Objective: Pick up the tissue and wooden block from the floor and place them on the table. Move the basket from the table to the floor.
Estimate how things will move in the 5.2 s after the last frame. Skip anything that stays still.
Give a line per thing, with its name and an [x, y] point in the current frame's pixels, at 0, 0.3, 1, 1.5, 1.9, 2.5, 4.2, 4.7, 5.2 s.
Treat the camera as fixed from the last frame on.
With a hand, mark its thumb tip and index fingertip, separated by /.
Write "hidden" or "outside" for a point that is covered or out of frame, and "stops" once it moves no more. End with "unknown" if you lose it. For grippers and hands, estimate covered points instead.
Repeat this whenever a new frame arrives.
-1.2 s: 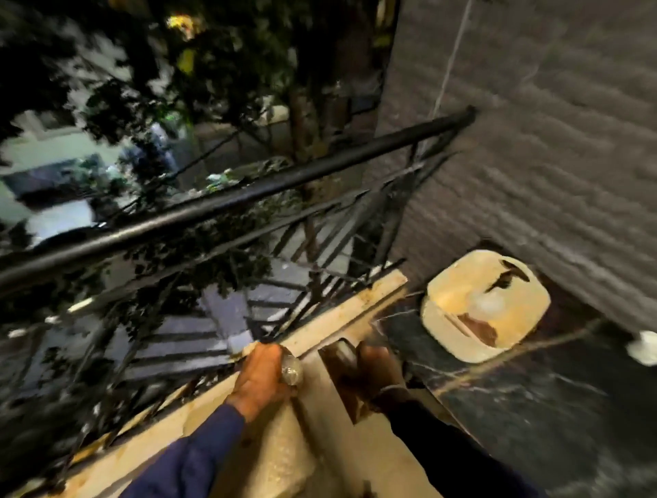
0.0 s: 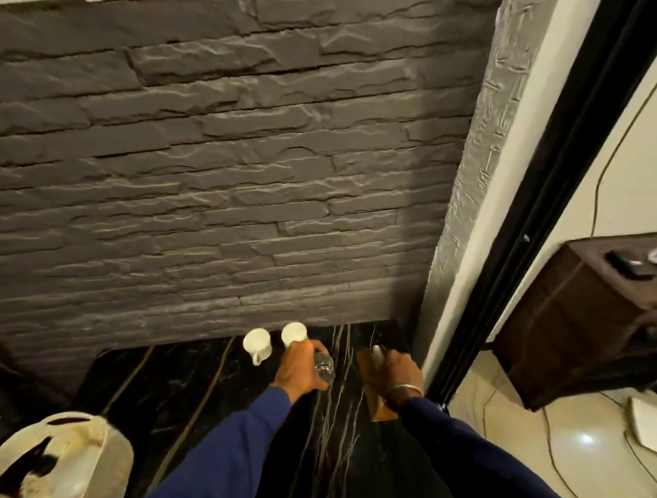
small clear glass shaker: [323, 367] [339, 340] [342, 328] [337, 336] [337, 336] hidden hidden hidden hidden
wooden holder with tissues: [375, 382] [379, 347] [373, 330] [368, 337] [368, 337] hidden hidden hidden hidden
cream plastic basket with spray bottle and cloth: [64, 464] [64, 464] [64, 464] [64, 464] [64, 464] outside outside outside outside
left hand: [330, 389]/[328, 360] [342, 350]/[342, 333] [337, 337]/[344, 326] [319, 340]/[317, 311] [114, 421]/[114, 402] outside unknown
right hand: [366, 370]/[381, 365] [370, 341]/[386, 337] [363, 333]/[387, 322] [342, 339]/[365, 324] [191, 385]/[197, 375] [45, 432]/[67, 408] unknown

